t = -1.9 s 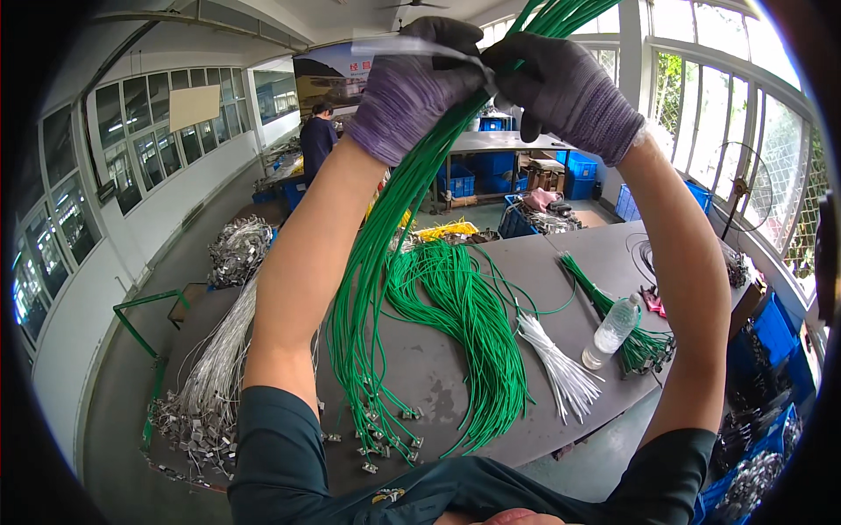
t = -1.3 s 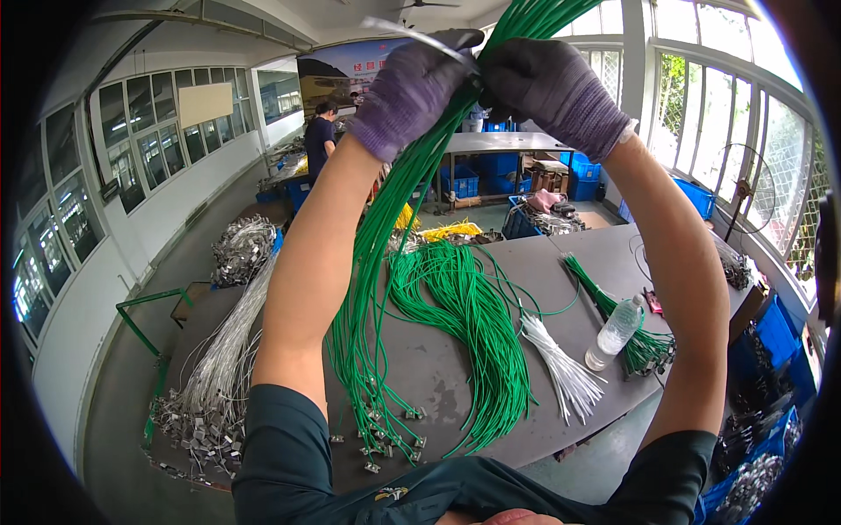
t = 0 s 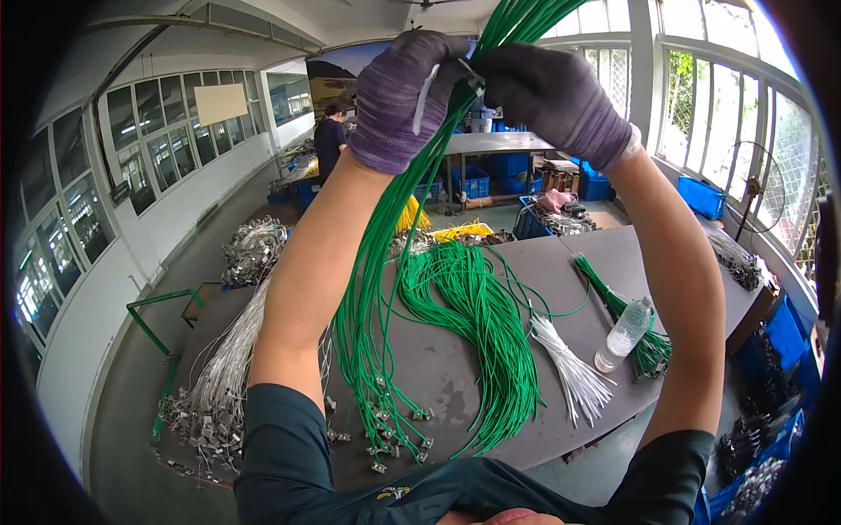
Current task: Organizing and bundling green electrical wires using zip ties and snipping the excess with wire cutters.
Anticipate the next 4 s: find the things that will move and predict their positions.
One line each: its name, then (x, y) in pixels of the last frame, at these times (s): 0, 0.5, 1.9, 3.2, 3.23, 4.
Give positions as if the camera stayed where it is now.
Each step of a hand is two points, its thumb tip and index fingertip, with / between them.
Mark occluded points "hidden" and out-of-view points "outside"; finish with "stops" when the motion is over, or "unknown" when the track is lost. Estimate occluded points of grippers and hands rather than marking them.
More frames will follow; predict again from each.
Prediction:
green wire bundle with metal ends: (418, 171) (415, 175) (364, 228) (361, 289) (369, 282) (381, 214)
white zip tie: (463, 71) (464, 77) hidden (429, 54) (432, 51) (441, 87)
left hand: (466, 69)/(462, 46) (451, 77)/(455, 50) (428, 83)/(425, 90) (436, 49)/(401, 5) (436, 46)/(403, 9) (416, 92)/(405, 85)
right hand: (498, 78)/(483, 57) (495, 76)/(490, 63) (481, 93)/(473, 67) (453, 36)/(431, 23) (454, 36)/(430, 24) (504, 76)/(488, 61)

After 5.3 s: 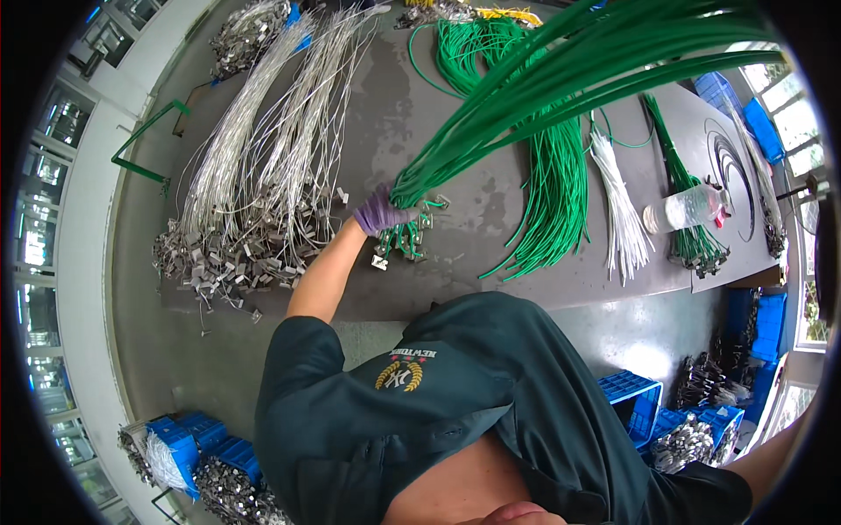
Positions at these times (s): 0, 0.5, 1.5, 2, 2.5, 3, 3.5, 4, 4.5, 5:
green wire bundle with metal ends: (552, 85) (497, 92) (479, 185) (495, 176) (477, 153) (657, 163) (769, 171) (690, 185) (676, 188) (689, 174)
white zip tie: hidden hidden hidden hidden hidden (653, 70) (668, 131) (672, 155) (657, 159) (679, 154)
left hand: (417, 210)/(420, 196) (383, 201)/(376, 201) (495, 232)/(496, 224) (498, 216)/(498, 204) (493, 198)/(494, 184) (627, 274)/(651, 223) (613, 254)/(626, 229) (521, 291)/(514, 270) (518, 290)/(509, 274) (513, 266)/(511, 252)

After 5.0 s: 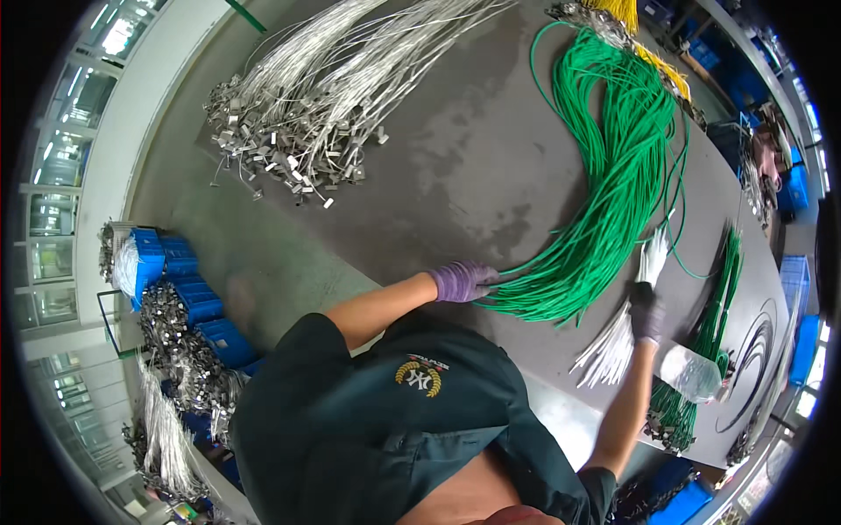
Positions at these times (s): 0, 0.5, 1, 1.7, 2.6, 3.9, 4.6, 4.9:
small bunch of green wire sleeves: hidden (606, 248) (630, 241) (570, 193) (544, 206) (533, 165) (505, 171) (408, 147)
left hand: (486, 290)/(495, 276) (388, 262)/(395, 246) (411, 246)/(419, 233) (524, 229)/(520, 223) (379, 288)/(380, 276) (266, 244)/(266, 249) (250, 232)/(252, 237) (216, 220)/(224, 224)
right hand: (632, 289)/(638, 287) (598, 263)/(607, 268) (633, 257)/(627, 259) (540, 204)/(532, 202) (618, 152)/(621, 161) (785, 140)/(786, 154) (809, 195)/(808, 191) unknown

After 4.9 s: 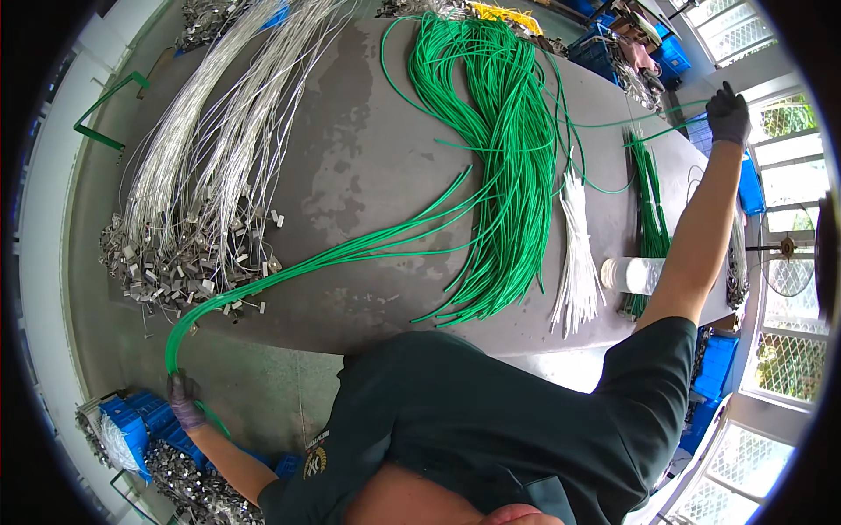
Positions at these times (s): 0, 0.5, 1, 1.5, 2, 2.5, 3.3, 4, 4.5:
small bunch of green wire sleeves: (342, 253) (270, 236) (264, 260) (300, 209) (564, 247) (361, 145) (370, 154) (343, 174) (351, 166)
left hand: (179, 376)/(186, 375) (333, 256)/(341, 247) (340, 297)/(350, 294) (389, 332)/(387, 321) (412, 353)/(413, 337) (386, 228)/(390, 239) (387, 234)/(392, 232) (359, 222)/(368, 224) (368, 242)/(372, 248)
right hand: (734, 90)/(719, 79) (387, 154)/(364, 165) (350, 142)/(333, 149) (375, 186)/(362, 188) (753, 109)/(752, 108) (420, 103)/(416, 90) (397, 217)/(394, 215) (378, 275)/(378, 279) (397, 261)/(398, 256)

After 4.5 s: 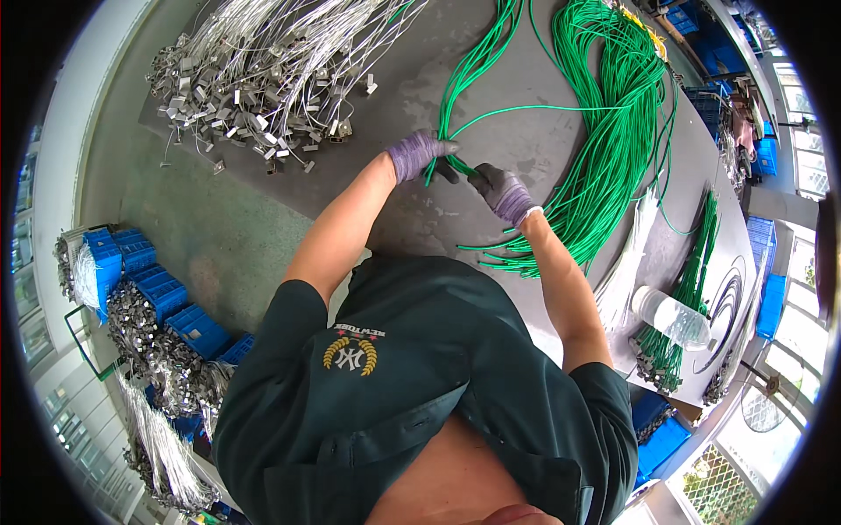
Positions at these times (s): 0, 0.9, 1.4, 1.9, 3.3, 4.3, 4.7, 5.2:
small bunch of green wire sleeves: (473, 68) (476, 64) (475, 75) (472, 77) (476, 96) (483, 79) (488, 66) (485, 73)
small bunch of silver wires: hidden hidden hidden hidden hidden (350, 101) (364, 139) (359, 188)
left hand: (457, 146)/(456, 154) (452, 146)/(450, 157) (463, 165)/(464, 186) (458, 150)/(464, 178) (470, 179)/(473, 188) (381, 76)/(376, 84) (391, 158)/(389, 158) (378, 247)/(374, 240)
right hand: (473, 180)/(475, 176) (492, 165)/(487, 168) (469, 157)/(461, 162) (457, 170)/(456, 177) (455, 192)/(458, 188) (478, 209)/(475, 200) (480, 199)/(476, 196) (452, 194)/(448, 194)

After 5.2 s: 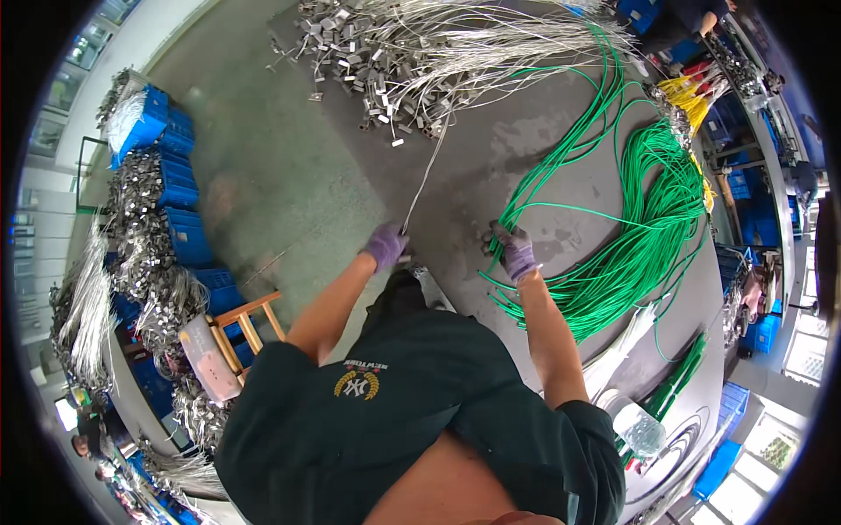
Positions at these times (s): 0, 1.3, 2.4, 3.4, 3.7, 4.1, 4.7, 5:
small bunch of green wire sleeves: (568, 144) (523, 161) (550, 154) (550, 156) (546, 155) (546, 155) (532, 159) (499, 197)
small bunch of silver wires: (423, 184) (404, 248) (436, 239) (436, 240) (434, 241) (435, 244) (426, 250) (392, 304)
left hand: (411, 240)/(410, 234) (359, 376)/(362, 375) (378, 332)/(380, 333) (378, 336)/(381, 337) (377, 338)/(380, 338) (379, 339)/(381, 339) (382, 333)/(386, 335) (390, 307)/(391, 312)
right hand: (497, 226)/(492, 225) (419, 203)/(417, 203) (516, 138)/(507, 137) (511, 135)/(504, 135) (506, 138)/(499, 135) (504, 147)/(493, 144) (467, 180)/(459, 180) (403, 274)/(403, 274)

